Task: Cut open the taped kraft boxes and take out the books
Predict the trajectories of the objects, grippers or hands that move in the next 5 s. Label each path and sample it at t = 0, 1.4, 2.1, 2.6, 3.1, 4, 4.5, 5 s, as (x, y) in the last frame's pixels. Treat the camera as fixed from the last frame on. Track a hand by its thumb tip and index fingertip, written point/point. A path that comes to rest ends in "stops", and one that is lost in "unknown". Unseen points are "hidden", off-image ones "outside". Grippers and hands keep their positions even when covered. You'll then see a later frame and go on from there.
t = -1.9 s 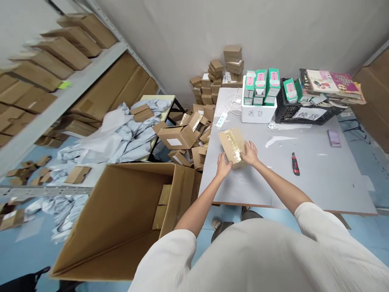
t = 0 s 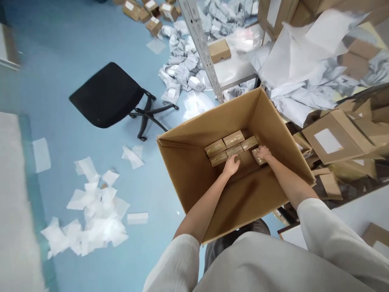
small square kraft box with white label: (259, 156) (257, 152) (246, 157) (234, 154) (244, 156) (333, 239) (332, 248) (342, 249)
left hand: (239, 161)/(239, 155) (240, 161)/(241, 157) (237, 163)/(237, 161) (229, 157)/(226, 155) (236, 167)/(230, 151) (330, 257)/(332, 238) (326, 255)/(326, 238) (253, 208)/(253, 196)
right hand: (256, 154)/(257, 149) (255, 158)/(259, 153) (246, 159)/(251, 155) (238, 155)/(242, 152) unknown

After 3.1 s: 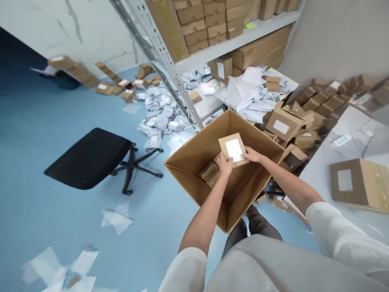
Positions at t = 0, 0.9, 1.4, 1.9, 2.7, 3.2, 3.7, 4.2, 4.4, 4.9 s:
small square kraft box with white label: (233, 150) (296, 174) (295, 179) (281, 163) stops
left hand: (231, 158)/(223, 150) (317, 190)/(312, 178) (315, 191)/(310, 181) (254, 181)/(251, 173) (217, 172)/(215, 169) (219, 175)/(217, 173) (228, 171)/(226, 170) unknown

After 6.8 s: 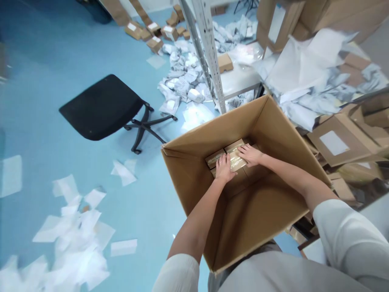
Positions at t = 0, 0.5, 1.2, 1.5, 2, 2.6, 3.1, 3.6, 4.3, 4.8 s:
small square kraft box with white label: hidden (353, 256) (353, 256) (353, 256) (353, 256) (358, 238) (364, 226) (376, 225) (367, 218) (371, 211)
long narrow taped kraft box: (236, 161) (254, 163) (330, 244) outside outside outside stops
left hand: (236, 173)/(229, 153) (245, 180)/(245, 153) (305, 248)/(338, 218) outside/(347, 262) outside (347, 257)/(350, 234) (346, 238)/(357, 222) (380, 239)/(377, 229) (351, 233)/(361, 228) (354, 228)/(366, 221)
right hand: (246, 164)/(238, 155) (270, 176)/(265, 156) (341, 278)/(357, 259) outside outside outside outside outside outside outside

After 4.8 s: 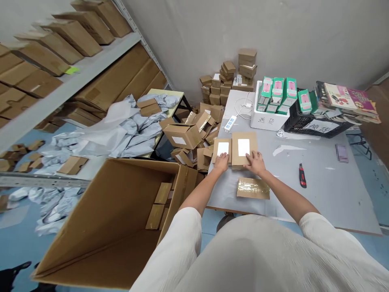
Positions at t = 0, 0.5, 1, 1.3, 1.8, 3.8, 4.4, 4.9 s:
long narrow taped kraft box: (253, 188) (253, 188) (255, 189) (258, 187) (285, 179) (283, 173) stops
left hand: (226, 166)/(230, 155) (230, 159)/(233, 151) (256, 192)/(262, 179) (256, 195)/(265, 180) (281, 187)/(290, 175) unknown
right hand: (244, 165)/(246, 154) (246, 163)/(248, 155) (267, 178)/(266, 172) (269, 179)/(267, 174) (291, 180)/(292, 166) (292, 177)/(293, 174) (292, 166)/(294, 158) (294, 171)/(293, 165)

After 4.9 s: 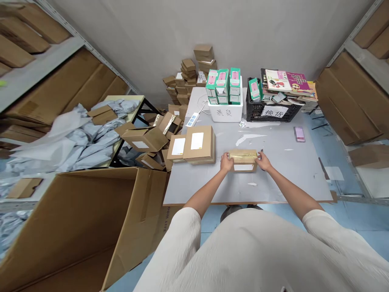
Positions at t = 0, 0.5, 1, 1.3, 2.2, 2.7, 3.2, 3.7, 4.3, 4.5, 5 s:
long narrow taped kraft box: (244, 160) (244, 163) (245, 159) (243, 155) (251, 152) (244, 152) (241, 152) (243, 156) (244, 159) stops
left hand: (232, 158)/(229, 153) (233, 163)/(229, 155) (240, 161)/(237, 154) (252, 154)/(248, 147) (242, 157)/(246, 153) (250, 154)/(250, 150) (236, 155)/(235, 148) (232, 160)/(232, 150) (235, 164)/(233, 155) stops

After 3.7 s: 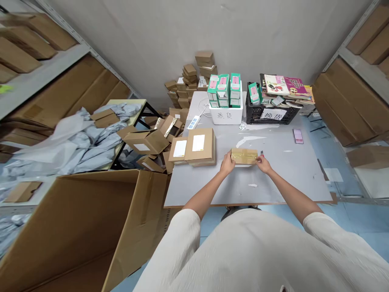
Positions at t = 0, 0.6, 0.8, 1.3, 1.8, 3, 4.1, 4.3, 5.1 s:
red and black utility knife: (262, 154) (263, 161) (262, 162) (261, 160) (270, 156) (246, 158) (245, 157) (247, 158) (256, 158)
left hand: (233, 161)/(233, 151) (235, 166)/(233, 157) (234, 166)/(232, 157) (233, 166)/(230, 157) (235, 165)/(232, 157) (237, 167)/(240, 166) (237, 167)/(239, 166) (237, 167)/(239, 166) (245, 168)/(245, 162)

